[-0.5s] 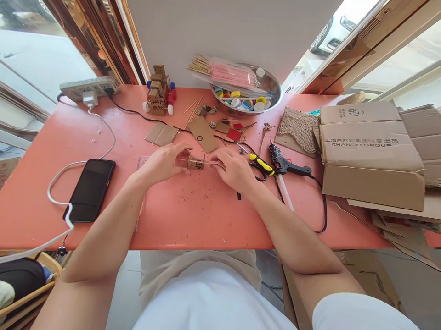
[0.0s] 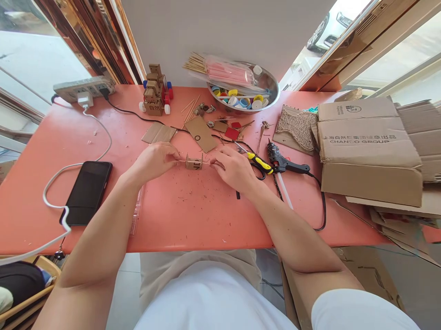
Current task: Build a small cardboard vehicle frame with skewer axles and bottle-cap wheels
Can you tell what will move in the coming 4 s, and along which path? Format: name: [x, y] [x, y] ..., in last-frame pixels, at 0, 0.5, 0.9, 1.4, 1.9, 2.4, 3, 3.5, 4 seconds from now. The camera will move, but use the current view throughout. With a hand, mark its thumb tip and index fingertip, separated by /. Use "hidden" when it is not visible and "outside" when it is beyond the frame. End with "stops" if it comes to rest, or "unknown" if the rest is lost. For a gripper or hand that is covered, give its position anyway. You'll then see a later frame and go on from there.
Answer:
left hand: [176, 161]/[179, 162] [174, 160]/[177, 163] [175, 160]/[177, 163] [175, 161]/[180, 161] [176, 142]/[169, 124] [175, 144]/[172, 128] [173, 146]/[175, 133] stops
right hand: [211, 163]/[204, 165] [202, 170]/[205, 172] [246, 203]/[258, 206] [410, 100]/[351, 126] [268, 131]/[276, 113] [252, 102]/[247, 100] [256, 99]/[248, 100] [244, 103]/[231, 104] [241, 107]/[233, 106]

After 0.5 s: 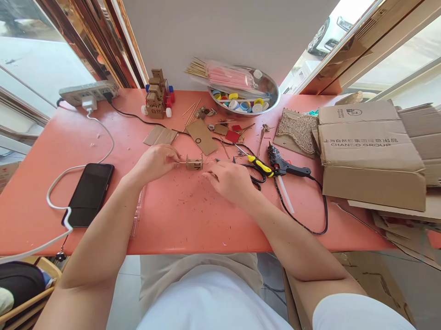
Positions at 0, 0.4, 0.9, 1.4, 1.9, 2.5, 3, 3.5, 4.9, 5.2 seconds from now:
white bottle cap: hidden hidden hidden hidden hidden hidden hidden hidden [206, 168] [206, 189]
left hand: [175, 162]/[178, 165] [176, 162]/[178, 165] [176, 163]/[181, 163] [177, 145]/[171, 127] [176, 146]/[173, 131] [174, 148]/[176, 136] [174, 147]/[174, 134] [173, 146]/[175, 134] [206, 166]/[206, 168] [201, 163]/[202, 168]
right hand: [202, 172]/[205, 174] [246, 206]/[258, 209] [409, 104]/[351, 129] [268, 134]/[277, 116] [253, 105]/[248, 103] [256, 103]/[248, 104] [244, 107]/[232, 107] [242, 111]/[234, 110] [200, 175]/[195, 167] [203, 186]/[196, 178]

